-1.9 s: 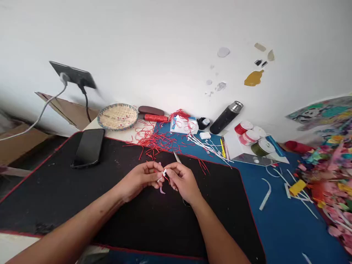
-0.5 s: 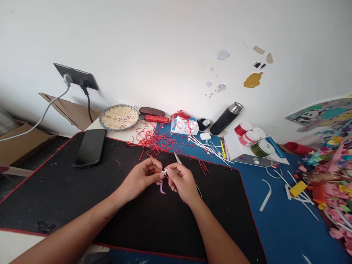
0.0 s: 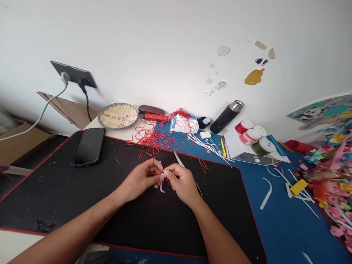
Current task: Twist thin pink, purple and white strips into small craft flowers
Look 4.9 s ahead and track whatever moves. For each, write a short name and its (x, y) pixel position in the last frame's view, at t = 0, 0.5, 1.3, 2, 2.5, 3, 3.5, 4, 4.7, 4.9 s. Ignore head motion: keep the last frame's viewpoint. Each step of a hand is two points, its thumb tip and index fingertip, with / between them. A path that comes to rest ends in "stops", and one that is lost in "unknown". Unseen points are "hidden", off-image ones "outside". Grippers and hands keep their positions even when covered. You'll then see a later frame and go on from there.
left hand: (168, 177)/(162, 172) (166, 172)/(160, 167) (166, 170)/(161, 172) (165, 169)/(162, 173) (167, 172)/(162, 173) stops

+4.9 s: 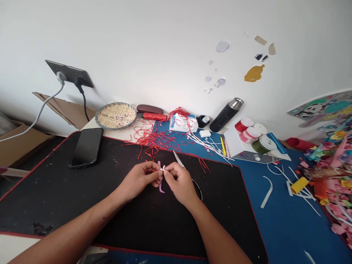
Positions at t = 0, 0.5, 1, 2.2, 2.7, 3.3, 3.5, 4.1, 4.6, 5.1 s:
small white strip piece tied with red string: (163, 169) (163, 169) (162, 167) (161, 168) (160, 169) (162, 168) (163, 168) (162, 177) (163, 169) (164, 171)
left hand: (167, 173)/(162, 174) (167, 173)/(162, 175) (166, 170)/(162, 172) (162, 167)/(161, 170) (162, 166)/(159, 170) (162, 166)/(160, 170) (164, 167)/(161, 172) (163, 174)/(164, 169) (162, 170)/(160, 168) (166, 174)/(163, 172)
right hand: (164, 171)/(165, 175) (163, 171)/(165, 175) (164, 169)/(162, 171) (164, 169)/(163, 175) (165, 170)/(163, 177) (164, 169)/(164, 175) (167, 166)/(166, 174) (164, 171)/(163, 177) (171, 163)/(168, 168) (169, 166)/(167, 172)

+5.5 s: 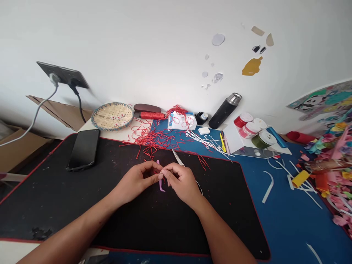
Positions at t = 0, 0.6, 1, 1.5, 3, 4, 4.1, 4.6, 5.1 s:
small white strip piece tied with red string: (162, 172) (162, 172) (162, 173) (163, 172) (150, 156) (155, 164) (155, 162) (153, 157) (152, 158)
left hand: (164, 175)/(164, 173) (163, 175)/(161, 178) (164, 175)/(161, 179) (166, 175)/(162, 179) (154, 158)/(153, 162) (159, 167)/(158, 168) (159, 165)/(157, 166) (156, 160)/(155, 162) (156, 161)/(157, 161)
right hand: (163, 170)/(161, 176) (165, 168)/(164, 173) (165, 168)/(164, 173) (166, 166)/(164, 171) (161, 176)/(159, 174) (157, 177)/(157, 178) (157, 178)/(159, 179) (159, 174)/(161, 176) (159, 172)/(158, 173)

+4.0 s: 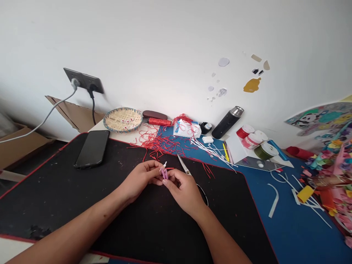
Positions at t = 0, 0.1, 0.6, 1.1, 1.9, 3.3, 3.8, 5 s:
small white strip piece tied with red string: (163, 166) (163, 164) (161, 160) (161, 160) (163, 162) (164, 165) stops
purple curved tweezers: (166, 176) (166, 177) (172, 174) (172, 178) (176, 172) (173, 172) stops
left hand: (168, 169)/(166, 171) (167, 167)/(165, 169) (164, 162)/(162, 164) (165, 163)/(164, 163) (167, 166)/(164, 165) (167, 169)/(167, 166) (168, 168)/(168, 166) (166, 169)/(166, 168)
right hand: (164, 181)/(163, 181) (163, 181)/(165, 182) (166, 176)/(168, 180) (168, 174)/(165, 176) (173, 172)/(170, 172) (174, 172)/(171, 171) (173, 174)/(170, 174) (172, 175)/(169, 176)

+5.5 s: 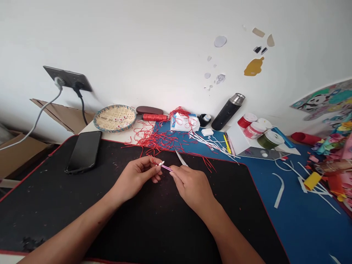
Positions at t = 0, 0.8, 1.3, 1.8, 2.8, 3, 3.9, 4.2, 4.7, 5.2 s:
small white strip piece tied with red string: (161, 164) (159, 161) (160, 161) (160, 162) (159, 161) (155, 157) (159, 161) stops
left hand: (164, 167)/(164, 165) (163, 164)/(162, 162) (164, 165)/(163, 162) (164, 165)/(162, 163) (163, 164)/(161, 162) (159, 160)/(157, 158) (164, 164)/(162, 162) stops
right hand: (173, 172)/(170, 174) (165, 175)/(161, 180) (170, 172)/(165, 175) (171, 173)/(170, 176) (172, 173)/(171, 175) (170, 175)/(169, 179) (170, 173)/(167, 179) (168, 174)/(168, 178) (166, 175)/(165, 182) (164, 176)/(162, 184)

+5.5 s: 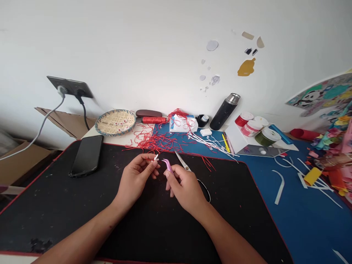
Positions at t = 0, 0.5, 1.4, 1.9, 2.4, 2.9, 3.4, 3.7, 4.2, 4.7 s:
small white strip piece tied with red string: (156, 158) (165, 171) (165, 177) (162, 167) (162, 167) (164, 168) (165, 168) (165, 169) (164, 168) (160, 162)
purple curved tweezers: (170, 170) (176, 167) (174, 169) (178, 164) (177, 167) (177, 168) (177, 168) (175, 168) (175, 168) (176, 166)
left hand: (160, 161)/(157, 159) (166, 174)/(163, 173) (171, 180)/(169, 183) (167, 170)/(164, 170) (167, 171)/(163, 171) (168, 172)/(166, 170) (167, 171)/(167, 169) (167, 172)/(168, 171) (166, 172)/(166, 171) (163, 165)/(162, 165)
right hand: (166, 171)/(165, 179) (169, 167)/(168, 171) (166, 171)/(165, 174) (171, 164)/(168, 165) (169, 166)/(168, 173) (169, 167)/(167, 171) (170, 167)/(167, 170) (167, 168)/(166, 171) (168, 168)/(166, 173) (170, 166)/(168, 170)

